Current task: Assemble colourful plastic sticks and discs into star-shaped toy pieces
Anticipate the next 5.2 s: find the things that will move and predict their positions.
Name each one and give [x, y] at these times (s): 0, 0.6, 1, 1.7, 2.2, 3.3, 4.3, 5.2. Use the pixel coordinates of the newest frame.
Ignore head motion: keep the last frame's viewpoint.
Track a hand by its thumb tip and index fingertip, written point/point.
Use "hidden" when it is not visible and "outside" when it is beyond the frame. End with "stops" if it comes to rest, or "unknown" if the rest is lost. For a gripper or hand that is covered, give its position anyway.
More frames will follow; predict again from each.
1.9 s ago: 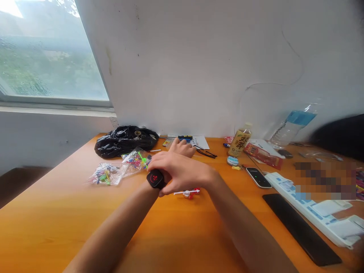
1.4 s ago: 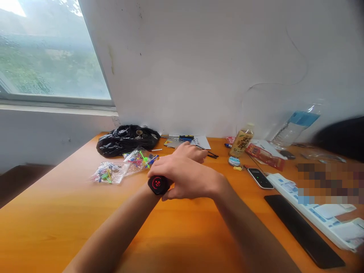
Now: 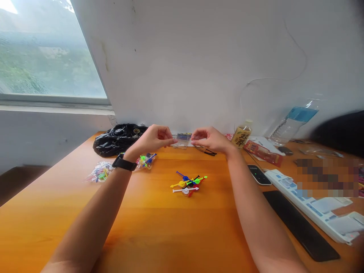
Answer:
small clear zip bag: [182, 144] [179, 143] [195, 157] [174, 158] [164, 164] [170, 171] [176, 154] [172, 143]
blue plastic stick with disc: [185, 178] [185, 178] [185, 178] [185, 178] [185, 178] [183, 140] [179, 161] [166, 148]
left hand: [180, 142]/[170, 143] [175, 123]/[171, 137] [182, 146]/[180, 149] [170, 143]/[170, 146] [162, 144]/[162, 149] [170, 153]/[188, 148] [178, 139]/[182, 130] [169, 129]/[171, 139]
right hand: [191, 143]/[192, 142] [174, 158]/[170, 126] [185, 149]/[173, 132] [188, 154]/[189, 154] [178, 173]/[175, 171] [187, 132]/[187, 130] [183, 137]/[185, 143] [194, 154]/[197, 156]

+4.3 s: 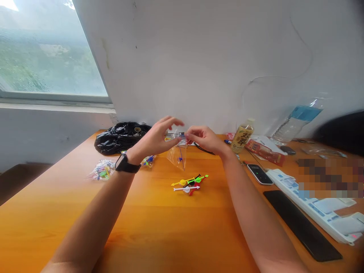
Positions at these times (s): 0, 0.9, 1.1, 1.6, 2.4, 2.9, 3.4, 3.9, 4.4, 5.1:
small clear zip bag: [177, 152] [173, 142] [174, 141] [169, 138] [171, 137] [176, 137] [173, 136] [174, 134] [170, 136] [170, 138]
blue plastic stick with disc: [180, 159] [167, 146] [168, 148] [167, 145] [166, 144] [174, 145] [173, 144] [172, 142] [166, 143] [165, 143]
yellow plastic stick with disc: [183, 182] [183, 182] [183, 182] [179, 168] [192, 133] [181, 136] [172, 140] hidden hidden hidden
black plastic stick with disc: [191, 182] [191, 182] [191, 182] [191, 182] [191, 182] [191, 182] [191, 182] [191, 182] [191, 182] [194, 145]
red plastic stick with disc: [192, 187] [192, 187] [192, 187] [192, 187] [192, 187] [192, 187] [192, 187] [192, 187] [192, 187] [194, 151]
left hand: [179, 137]/[183, 128] [170, 127]/[172, 137] [171, 129]/[172, 141] [168, 125]/[171, 135] [162, 123]/[168, 131] [167, 125]/[174, 131] [175, 133]/[176, 132] [179, 137]/[176, 136] [175, 139]/[172, 136] [172, 139]/[171, 133]
right hand: [185, 135]/[186, 141] [195, 153]/[198, 155] [194, 178]/[191, 173] [187, 171]/[188, 168] [195, 135]/[199, 137] [187, 134]/[185, 137] [185, 137]/[185, 141] [187, 130]/[191, 135] [197, 176]/[192, 169] [202, 145]/[200, 144]

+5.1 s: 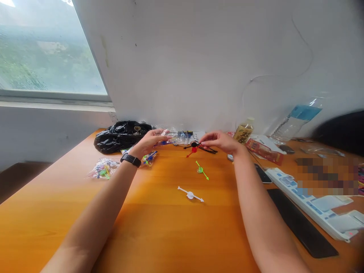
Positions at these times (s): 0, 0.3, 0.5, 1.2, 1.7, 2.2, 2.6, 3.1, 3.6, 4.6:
small clear zip bag: [169, 137] [171, 135] [171, 135] [172, 136] [175, 141] [183, 144] [182, 147] stops
blue plastic stick with disc: [164, 143] [164, 142] [164, 141] [167, 144] [175, 148] [185, 153] [190, 153] [188, 159] stops
black plastic stick with disc: [194, 144] [199, 127] [192, 127] [184, 126] [176, 135] [177, 146] [177, 150] [176, 154] [173, 152] [177, 157]
red plastic stick with disc: [194, 150] [197, 131] [190, 132] [182, 131] [173, 140] [182, 147] [181, 151] [180, 152] [180, 153] [181, 158]
green plastic stick with disc: [201, 170] [201, 170] [201, 170] [201, 170] [201, 170] [201, 170] [201, 170] [201, 170] [204, 166] [184, 139]
left hand: [172, 138]/[170, 132] [172, 137]/[171, 132] [171, 135]/[169, 131] [174, 138]/[175, 132] [176, 133]/[180, 136] [166, 124]/[183, 136] [189, 158]/[194, 141] [188, 163]/[190, 152] [187, 158]/[183, 148] [190, 162]/[187, 146]
right hand: [202, 145]/[200, 143] [203, 130]/[205, 128] [196, 129]/[197, 129] [189, 127]/[191, 127] [179, 136]/[181, 136] [195, 128]/[191, 128] [193, 131]/[184, 133] [190, 136]/[183, 138] [200, 170]/[197, 160] [188, 138]/[185, 133]

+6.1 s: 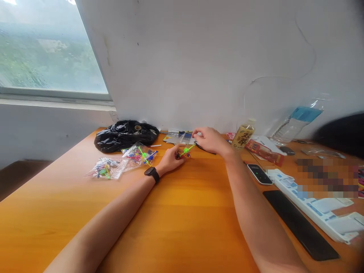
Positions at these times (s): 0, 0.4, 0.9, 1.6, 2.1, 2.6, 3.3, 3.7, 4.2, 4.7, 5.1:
green plastic stick with disc: [186, 150] [185, 149] [185, 149] [187, 150] [190, 145] [189, 150] [183, 157] stops
white plastic stick with disc: hidden hidden hidden hidden hidden hidden [198, 134] [192, 130] [189, 144] [189, 156] [189, 155]
right hand: [195, 137]/[193, 140] [186, 140]/[189, 144] [195, 146]/[191, 145] [198, 148]/[195, 148] [201, 140]/[196, 141] [196, 145]/[190, 147] [202, 126]/[192, 125] [194, 127]/[188, 125] [189, 138]/[186, 140] [187, 150]/[191, 151] [191, 143]/[190, 140]

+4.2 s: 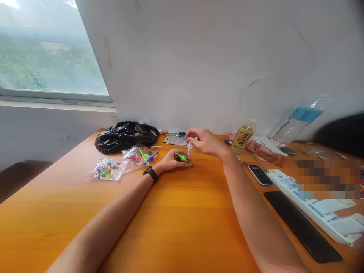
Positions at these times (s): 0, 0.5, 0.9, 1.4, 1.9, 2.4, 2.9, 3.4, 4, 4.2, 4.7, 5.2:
small clear zip bag: [183, 157] [183, 157] [183, 156] [183, 159] [182, 147] [183, 147] [182, 144] [184, 146] [184, 144] [184, 144] [181, 149] [180, 146]
black plastic stick with disc: [177, 157] [177, 157] [176, 156] [178, 161] [175, 152] [176, 152] [175, 148] [177, 150] [177, 149] [177, 149] [175, 152] [173, 150]
red plastic stick with disc: hidden hidden hidden [182, 165] [179, 155] [181, 156] [179, 152] [181, 154] [182, 152] [182, 152] [179, 156] [178, 155]
green plastic stick with disc: [183, 158] [183, 158] [184, 156] [183, 159] [181, 150] [183, 150] [181, 147] [183, 149] [183, 146] [183, 147] [182, 152] [180, 149]
white plastic stick with disc: [189, 146] [189, 157] [189, 156] [188, 161] [187, 150] [189, 150] [189, 149] [189, 149] [189, 150] stops
left hand: [192, 166]/[191, 157] [192, 166]/[191, 160] [191, 165]/[185, 166] [186, 147]/[185, 152] [180, 137]/[180, 132] [176, 131]/[179, 129] [180, 132]/[178, 127] [179, 130]/[176, 133] [176, 130]/[175, 132] [180, 134]/[177, 130] [183, 135]/[180, 136] [177, 131]/[174, 131]
right hand: [189, 139]/[186, 141] [187, 151]/[191, 152] [191, 144]/[190, 141] [190, 148]/[193, 148] [194, 135]/[190, 133] [199, 130]/[196, 130] [197, 128]/[194, 129] [192, 131]/[190, 133] [197, 132]/[193, 130] [196, 131]/[192, 130] [187, 135]/[188, 138] [192, 135]/[187, 132]

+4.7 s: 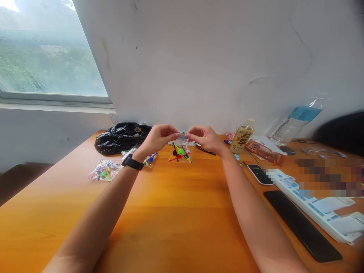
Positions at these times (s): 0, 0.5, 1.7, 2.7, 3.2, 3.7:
small clear zip bag: [180, 149] [179, 146] [182, 151] [182, 145] [181, 142] [178, 149]
black plastic stick with disc: [175, 152] [172, 150] [174, 153] [174, 149] [174, 145] [171, 148]
red plastic stick with disc: [179, 156] [177, 155] [180, 157] [179, 152] [178, 148] [175, 154]
green plastic stick with disc: [181, 152] [179, 149] [182, 150] [180, 145] [180, 143] [178, 147]
white plastic stick with disc: [187, 152] [185, 149] [187, 146] [186, 141] stops
left hand: [181, 135]/[179, 136] [175, 131]/[173, 131] [180, 135]/[175, 137] [174, 133]/[175, 131] [181, 135]/[180, 130] [179, 131]/[173, 135]
right hand: [186, 135]/[187, 137] [190, 135]/[186, 132] [185, 135]/[186, 138] [193, 133]/[190, 131] [186, 133]/[186, 133] [184, 133]/[185, 139]

